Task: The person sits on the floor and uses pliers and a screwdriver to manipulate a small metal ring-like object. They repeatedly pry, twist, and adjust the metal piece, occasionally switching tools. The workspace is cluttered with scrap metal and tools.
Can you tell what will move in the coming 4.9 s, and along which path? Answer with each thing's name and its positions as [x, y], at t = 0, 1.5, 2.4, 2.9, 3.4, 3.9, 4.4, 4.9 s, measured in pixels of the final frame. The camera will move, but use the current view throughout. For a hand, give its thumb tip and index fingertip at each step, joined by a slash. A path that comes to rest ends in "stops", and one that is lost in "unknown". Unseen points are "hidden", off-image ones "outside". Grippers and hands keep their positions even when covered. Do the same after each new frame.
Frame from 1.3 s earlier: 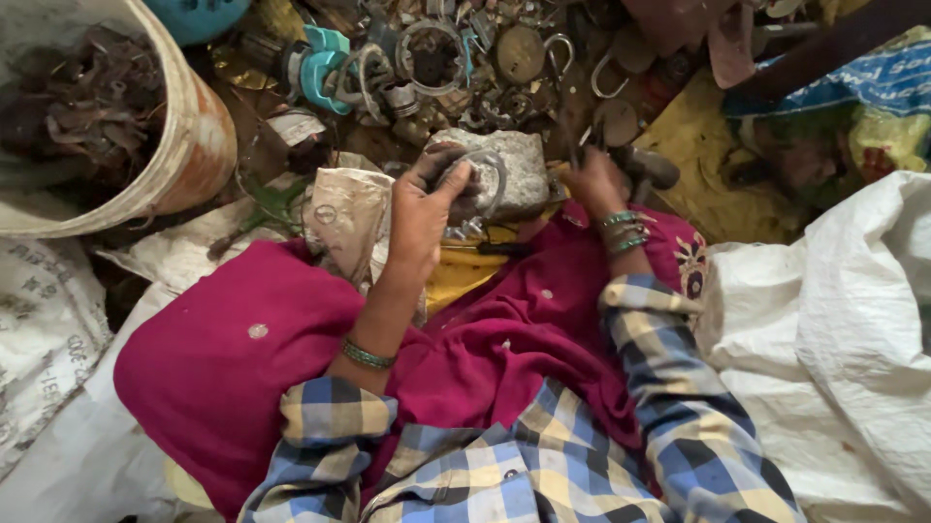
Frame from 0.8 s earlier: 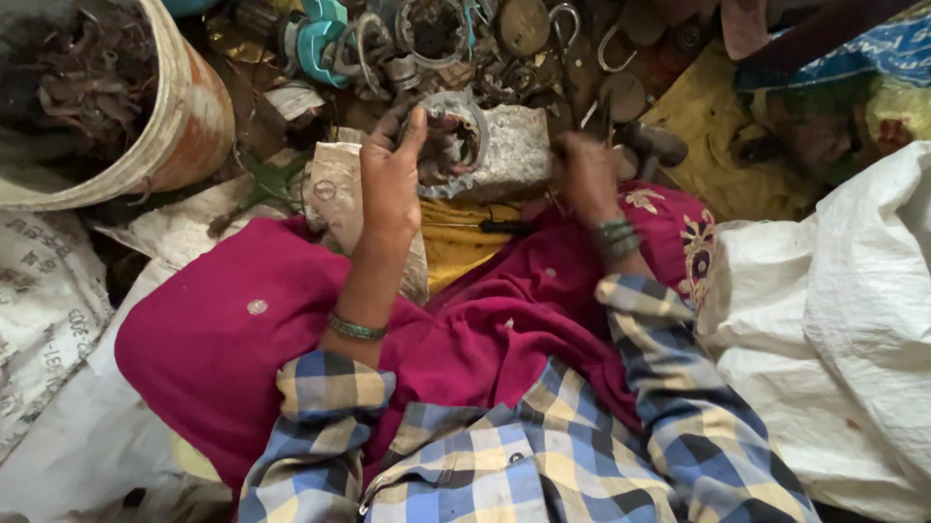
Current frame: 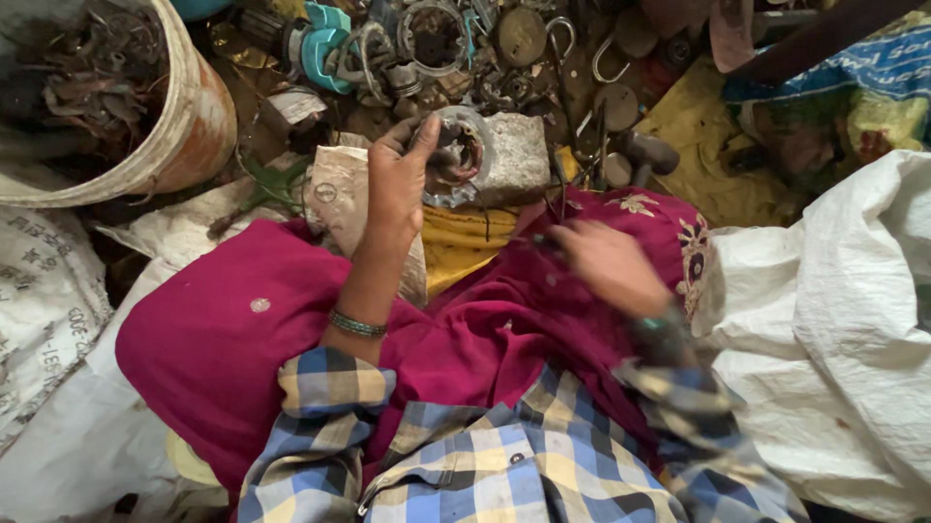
grey metal ring with prongs: [457, 154] [490, 152] [480, 160] [489, 167] [491, 167] [492, 162] [490, 159] [482, 155]
motor stator with copper windings: [448, 157] [468, 141] [447, 139] [449, 139] [451, 137] [450, 133] stops
long green-handled screwdriver: hidden hidden [593, 264] [563, 276] [561, 277] [561, 279] [559, 279] [553, 266]
thin black-handled screwdriver: [550, 240] [499, 224] stops
left hand: [433, 119]/[440, 116] [457, 122]/[474, 124] [463, 126]/[476, 129] [481, 136]/[488, 131] [491, 142]/[495, 128] [492, 146]/[496, 130] [494, 147]/[496, 129] [488, 147]/[483, 134]
right hand: [570, 254]/[557, 228] [630, 119]/[633, 119] [595, 275]/[577, 239] [573, 305]/[561, 244] [570, 306]/[557, 249] [583, 304]/[558, 260] [572, 310]/[556, 255] [564, 298]/[548, 249]

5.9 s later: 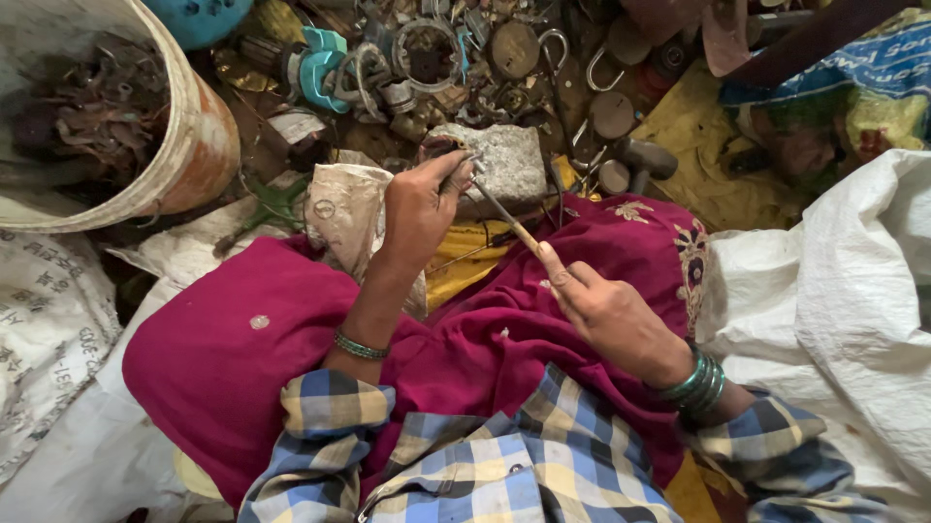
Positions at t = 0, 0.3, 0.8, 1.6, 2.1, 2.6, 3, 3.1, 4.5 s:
grey metal ring with prongs: [463, 171] [460, 170] [469, 173] [473, 174] [482, 179] [471, 169] stops
long green-handled screwdriver: [541, 256] [538, 246] [563, 270] [556, 269] [568, 282] [556, 255] [571, 268] [566, 269] [553, 239]
left hand: [470, 165]/[466, 152] [465, 160]/[460, 147] [475, 162]/[469, 148] [486, 174]/[479, 158] [492, 177]/[488, 158] [478, 170]/[473, 151] [474, 165]/[468, 142] [478, 164]/[472, 143] [470, 158]/[466, 140]
right hand: [555, 298]/[542, 243] [564, 283]/[543, 235] [607, 316]/[564, 250] [561, 309]/[564, 255] [605, 322]/[567, 281] [582, 302]/[567, 246] [615, 315]/[583, 266] [609, 300]/[573, 268] [572, 271]/[591, 256]

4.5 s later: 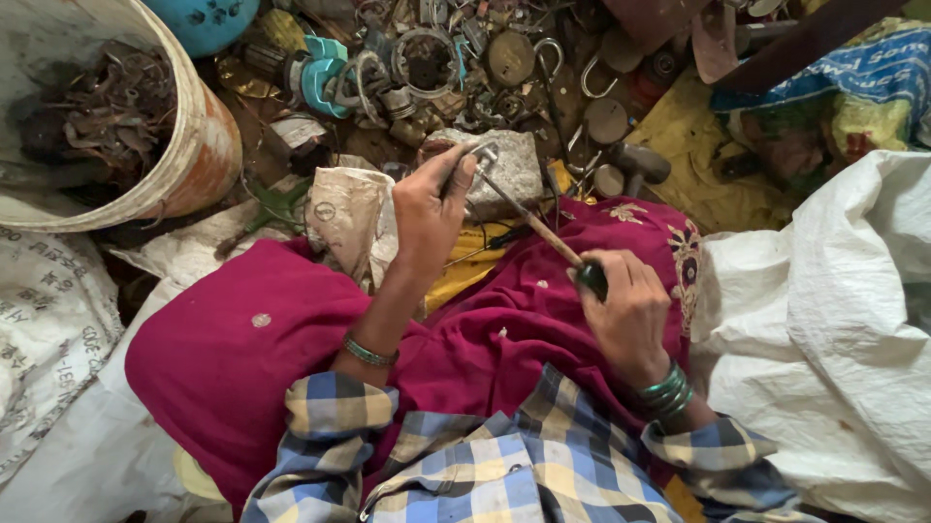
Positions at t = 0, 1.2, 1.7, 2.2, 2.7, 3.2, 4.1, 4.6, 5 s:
grey metal ring with prongs: [474, 166] [553, 159] [530, 164] [514, 172] [499, 200] [456, 189] stops
motor stator with copper windings: [439, 158] [454, 170] [409, 173] [385, 172] stops
long green-handled screwdriver: [553, 240] [604, 160] [580, 154] [553, 184] [514, 191] [526, 171] [531, 191] [506, 199] [508, 184]
left hand: [471, 160]/[468, 143] [487, 203]/[447, 124] [432, 178]/[399, 140] [415, 168]/[393, 142] [484, 184]/[484, 183] [443, 164]/[450, 170] [447, 161]/[451, 160] stops
right hand: [572, 271]/[590, 256] [584, 165]/[587, 167] [574, 171]/[567, 164] [555, 180]/[547, 177] [512, 208]/[506, 205] [524, 224]/[542, 190] [528, 229]/[541, 197] [524, 225]/[508, 180] [519, 211]/[511, 179]

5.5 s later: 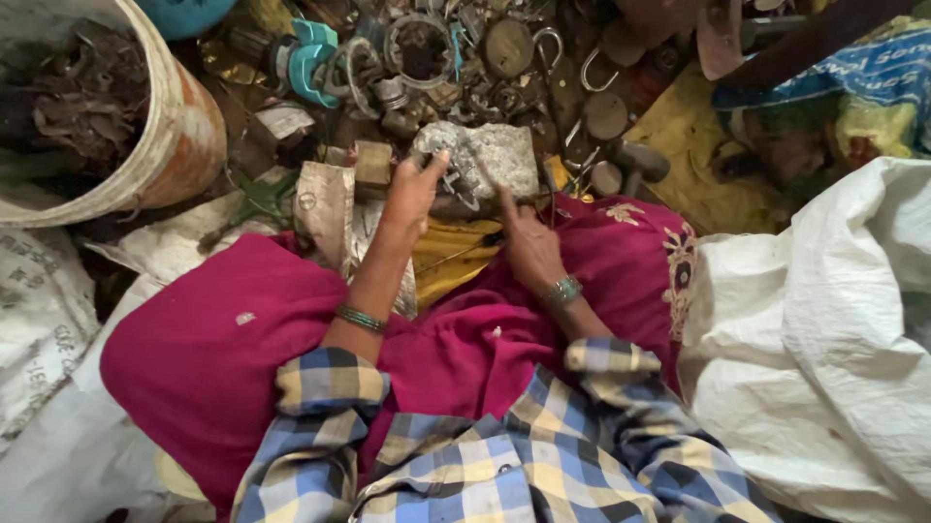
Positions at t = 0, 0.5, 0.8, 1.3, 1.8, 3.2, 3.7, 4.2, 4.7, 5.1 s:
grey metal ring with prongs: [452, 179] [451, 178] [447, 173] [445, 172] [442, 163] [439, 164] [452, 163] [501, 176] [465, 168] [450, 164]
long green-handled screwdriver: [498, 192] [511, 168] [569, 114] [559, 114] [551, 127] stops
rusty metal pliers: hidden hidden hidden hidden hidden [570, 124] [552, 176] [543, 192] [521, 200] [512, 263]
left hand: [449, 151]/[451, 150] [443, 152]/[448, 151] [453, 164]/[448, 145] [449, 174]/[441, 145] [444, 167]/[432, 134] [438, 166]/[426, 129] [454, 159]/[439, 122] [479, 180]/[466, 134] [436, 177]/[459, 121] [417, 152]/[463, 121]
right hand: [516, 224]/[505, 174] [514, 203]/[520, 173] [562, 151]/[578, 121] [547, 131]/[565, 95] [626, 151]/[633, 163] [560, 124]/[558, 125] [531, 194]/[535, 174] [526, 196]/[531, 180] [503, 226]/[501, 212] [528, 296]/[513, 285]

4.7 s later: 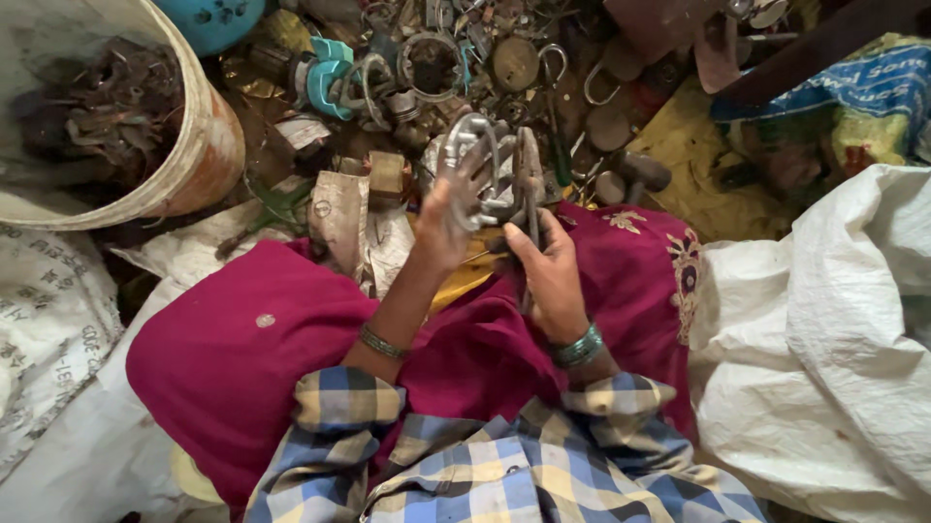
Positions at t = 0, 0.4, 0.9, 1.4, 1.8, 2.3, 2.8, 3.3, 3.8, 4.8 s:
grey metal ring with prongs: [474, 171] [460, 169] [479, 187] [485, 192] [502, 199] [493, 191] [505, 198] [515, 200] [512, 196] [501, 186]
rusty metal pliers: [528, 203] [519, 265] [511, 277] [510, 277] [514, 277] [511, 277] [518, 279] [531, 282] [535, 279] [540, 263]
left hand: [447, 179]/[469, 128] [429, 156]/[473, 128] [455, 190]/[504, 139] [462, 199]/[513, 151] [480, 213]/[530, 161] [474, 209]/[521, 152] [478, 216]/[530, 161] [488, 228]/[538, 170] [489, 227]/[534, 168] [487, 213]/[514, 148]
right hand: [511, 229]/[509, 216] [535, 297]/[520, 287] [520, 318]/[506, 298] [521, 317]/[510, 307] [528, 308]/[514, 307] [527, 312]/[511, 308] [527, 318]/[516, 298] [535, 329]/[525, 310] [536, 315]/[532, 270] [547, 290]/[555, 271]

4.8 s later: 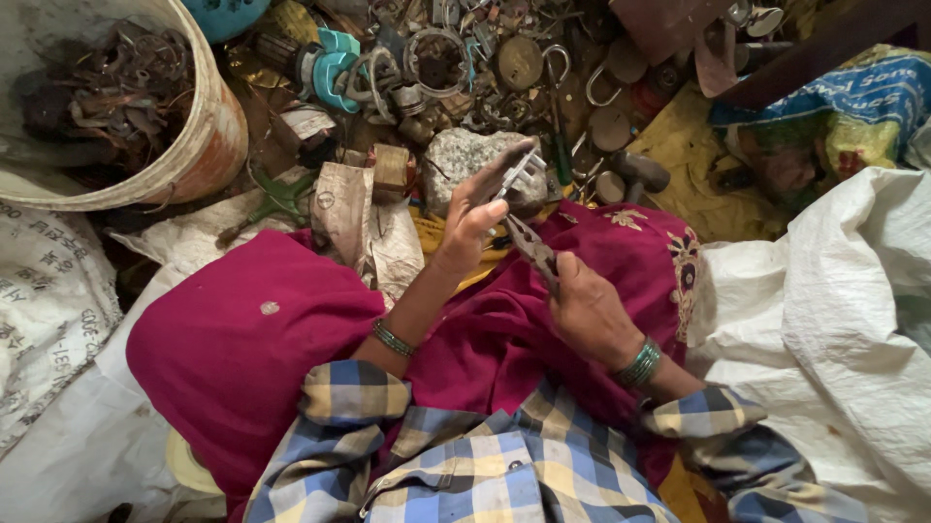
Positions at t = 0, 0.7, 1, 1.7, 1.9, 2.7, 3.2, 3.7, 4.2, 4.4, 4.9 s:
grey metal ring with prongs: [511, 182] [492, 187] [478, 183] [502, 192] [504, 193] [526, 198] [519, 192] [504, 175] [488, 177] [481, 180] [469, 162]
rusty metal pliers: [544, 261] [547, 241] [555, 232] [537, 283] [537, 283] [547, 280] [549, 275] [547, 256] [549, 236] [550, 234] [556, 234]
left hand: [497, 208]/[524, 145] [480, 166]/[498, 155] [454, 149]/[485, 147] [459, 198]/[531, 144] [465, 203]/[532, 147] [493, 229]/[543, 164] [496, 227]/[535, 159] [485, 210]/[510, 140] [476, 186]/[483, 127] [475, 167]/[490, 144] [437, 131]/[475, 120]
right hand: [550, 288]/[559, 270] [582, 242]/[585, 230] [583, 229]/[576, 209] [547, 316]/[527, 318] [549, 314]/[538, 329] [549, 321]/[546, 320] [547, 303]/[551, 290] [554, 284]/[566, 264] [575, 240]/[578, 233] [579, 233]/[585, 222] [578, 247]/[570, 228]

